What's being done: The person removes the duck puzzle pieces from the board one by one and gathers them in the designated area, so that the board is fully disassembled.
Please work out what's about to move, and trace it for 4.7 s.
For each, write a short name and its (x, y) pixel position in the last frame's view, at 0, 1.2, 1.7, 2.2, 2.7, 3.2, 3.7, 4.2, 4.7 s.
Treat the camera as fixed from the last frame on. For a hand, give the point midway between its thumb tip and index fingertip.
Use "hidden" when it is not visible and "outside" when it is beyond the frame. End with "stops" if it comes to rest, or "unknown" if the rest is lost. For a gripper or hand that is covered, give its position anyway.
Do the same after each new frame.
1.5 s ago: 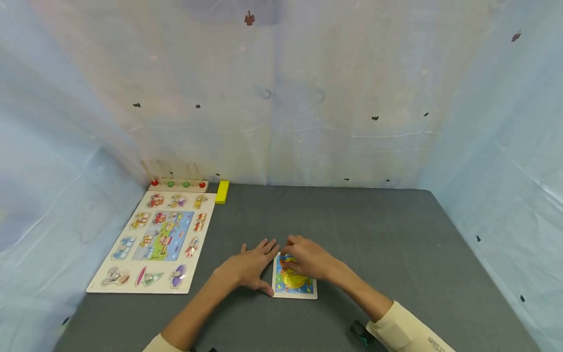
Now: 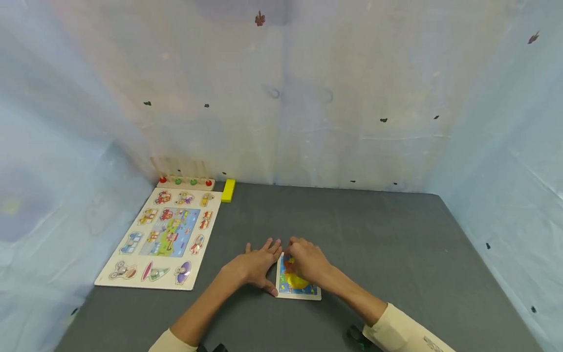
blue puzzle piece with orange duck beak: (289, 264) (288, 263) (288, 262) (312, 241) (332, 247) stops
right hand: (281, 269) (281, 265) (279, 262) (308, 242) (329, 246) (329, 249) (329, 249) (315, 249) (294, 264)

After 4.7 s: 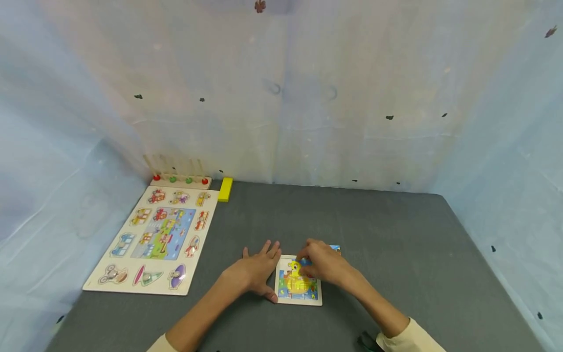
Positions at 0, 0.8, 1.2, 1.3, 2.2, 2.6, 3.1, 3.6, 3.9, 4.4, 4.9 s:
puzzle piece with yellow duck head: (297, 266) (298, 266) (298, 265) (297, 266) (297, 266) (296, 265) (298, 264) (345, 247) (355, 253) stops
right hand: (294, 269) (296, 270) (296, 269) (297, 268) (296, 266) (295, 266) (298, 264) (342, 244) (352, 249) (349, 247) (348, 253)

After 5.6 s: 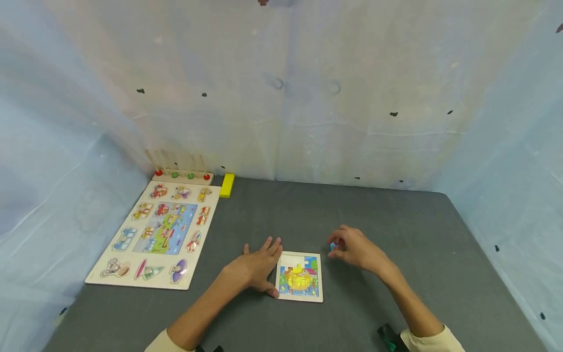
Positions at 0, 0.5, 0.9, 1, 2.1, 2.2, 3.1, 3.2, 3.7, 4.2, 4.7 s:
blue and green corner puzzle piece: (311, 264) (311, 263) (311, 262) (311, 262) (376, 249) stops
right hand: (325, 252) (307, 265) (307, 262) (307, 261) (373, 245) (371, 246) (371, 248) (371, 248) (347, 242) (300, 263) (287, 278)

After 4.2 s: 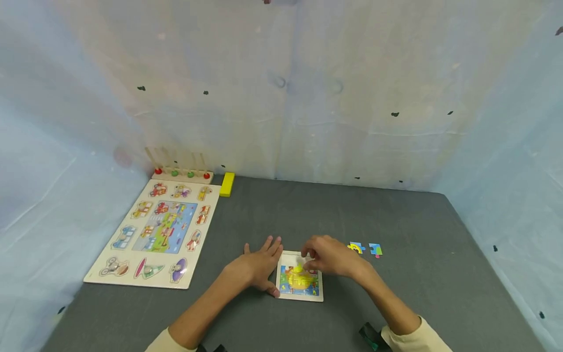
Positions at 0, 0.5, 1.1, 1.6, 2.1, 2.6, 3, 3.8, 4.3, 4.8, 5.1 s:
blue, orange and yellow edge puzzle piece: (288, 273) (287, 272) (288, 272) (289, 272) (332, 249) (339, 267) stops
right hand: (300, 263) (287, 277) (289, 277) (291, 271) (331, 250) (336, 263) (338, 270) (312, 263) (297, 277) (297, 276) (299, 272)

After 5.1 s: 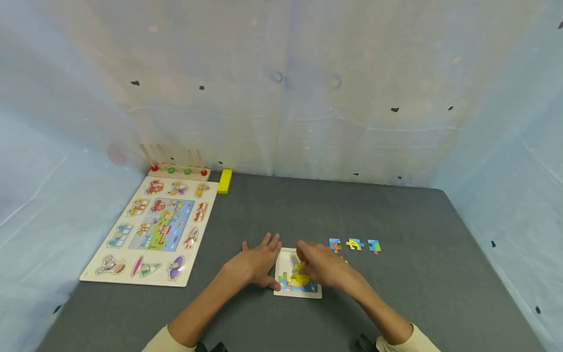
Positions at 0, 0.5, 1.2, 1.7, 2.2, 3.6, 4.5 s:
yellow duck body puzzle piece: (299, 270) (301, 267) (358, 265) stops
pink and yellow duck tail puzzle piece: (309, 271) (309, 271) (309, 271) (309, 271) (309, 271) (310, 271) (349, 254)
right hand: (297, 269) (298, 264) (355, 259) (356, 260) (351, 256) (311, 275) (350, 251)

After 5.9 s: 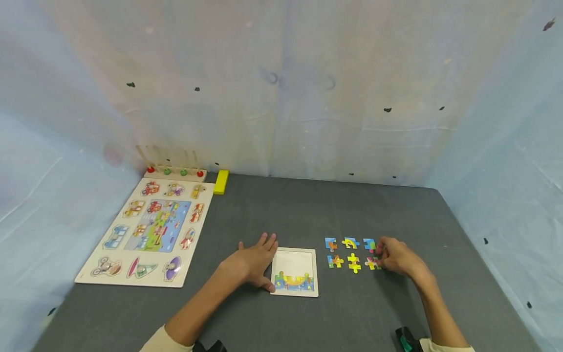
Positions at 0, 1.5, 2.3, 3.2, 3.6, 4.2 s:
blue puzzle piece with green tab: (281, 283) (281, 283) (281, 282) (285, 279) (314, 267) (338, 281)
right hand: (375, 260) (288, 269) (281, 280) (286, 273) (312, 262) (339, 273)

